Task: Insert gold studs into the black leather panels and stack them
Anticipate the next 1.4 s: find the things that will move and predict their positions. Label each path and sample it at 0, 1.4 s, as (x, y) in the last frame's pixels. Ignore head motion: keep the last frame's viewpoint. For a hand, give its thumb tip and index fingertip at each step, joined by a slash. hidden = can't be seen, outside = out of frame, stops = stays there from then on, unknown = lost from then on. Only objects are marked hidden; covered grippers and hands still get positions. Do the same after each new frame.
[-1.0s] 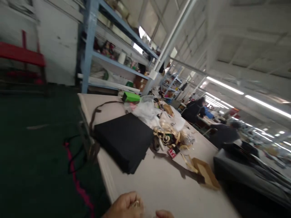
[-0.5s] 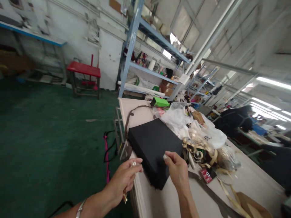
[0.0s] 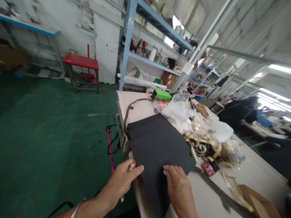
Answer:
black leather panel: (160, 156) outside
handful of gold studs: (122, 197) outside
left hand: (144, 165)/(137, 170) outside
right hand: (167, 171)/(162, 171) outside

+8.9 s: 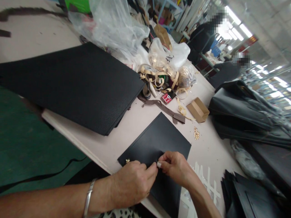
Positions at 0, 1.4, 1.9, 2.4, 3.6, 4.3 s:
black leather panel: (156, 154) hidden outside hidden outside outside
black leather panel: (80, 85) (80, 85) (80, 85) (80, 85) (80, 85) (87, 91)
handful of gold studs: (128, 162) hidden hidden (169, 190) hidden (35, 181)

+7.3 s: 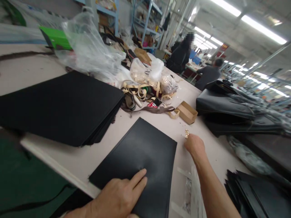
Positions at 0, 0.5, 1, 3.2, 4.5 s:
black leather panel: (139, 167) (144, 166) (145, 161) outside (249, 188)
gold stud: hidden (140, 172) (139, 172) outside hidden
left hand: (132, 216)/(146, 182) (133, 211)/(140, 180) (134, 214)/(139, 179) unknown
right hand: (190, 142)/(188, 140) (169, 151)/(169, 152) (143, 172)/(140, 175) outside (128, 195)/(119, 183)

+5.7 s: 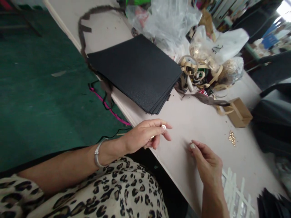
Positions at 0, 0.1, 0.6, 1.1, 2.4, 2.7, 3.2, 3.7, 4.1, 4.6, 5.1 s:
black leather panel: (139, 71) (139, 71) (139, 71) (139, 71) (160, 139) (164, 137) (187, 149) (181, 146) (187, 150) (191, 150) (190, 149)
handful of gold studs: (152, 139) (149, 138) (131, 135) (110, 132) hidden hidden hidden hidden hidden hidden hidden
gold stud: (163, 128) (163, 134) (153, 153) hidden (164, 140) hidden hidden hidden (189, 154) stops
left hand: (166, 131)/(172, 131) (165, 136)/(172, 132) (154, 150)/(165, 129) (120, 101)/(124, 100) (158, 143)/(150, 153) (168, 148)/(168, 144) (167, 158)/(188, 152) (170, 160)/(183, 156) (176, 175)/(191, 158) (180, 180)/(189, 159) (183, 181)/(189, 161)
right hand: (193, 147)/(192, 143) (191, 148)/(191, 142) (158, 153)/(150, 152) (151, 78)/(148, 77) (164, 141)/(163, 140) (175, 145)/(180, 140) (223, 156)/(216, 150) (235, 143)/(230, 143) (236, 145)/(234, 144) (197, 158)/(193, 158) (192, 155)/(188, 156)

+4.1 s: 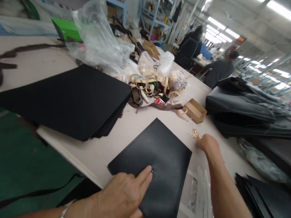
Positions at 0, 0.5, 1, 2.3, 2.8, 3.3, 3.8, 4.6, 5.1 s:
black leather panel: (152, 167) (153, 166) (150, 166) (155, 163) hidden outside stops
handful of gold studs: hidden hidden hidden hidden hidden (120, 217) hidden hidden (78, 191)
gold stud: (151, 171) (153, 171) (151, 173) (156, 176) outside hidden hidden hidden hidden
left hand: (135, 207)/(153, 176) (143, 212)/(152, 178) (144, 212)/(150, 180) unknown
right hand: (202, 142)/(202, 141) (158, 173)/(157, 174) (153, 172)/(152, 175) (186, 157)/(187, 153) outside unknown

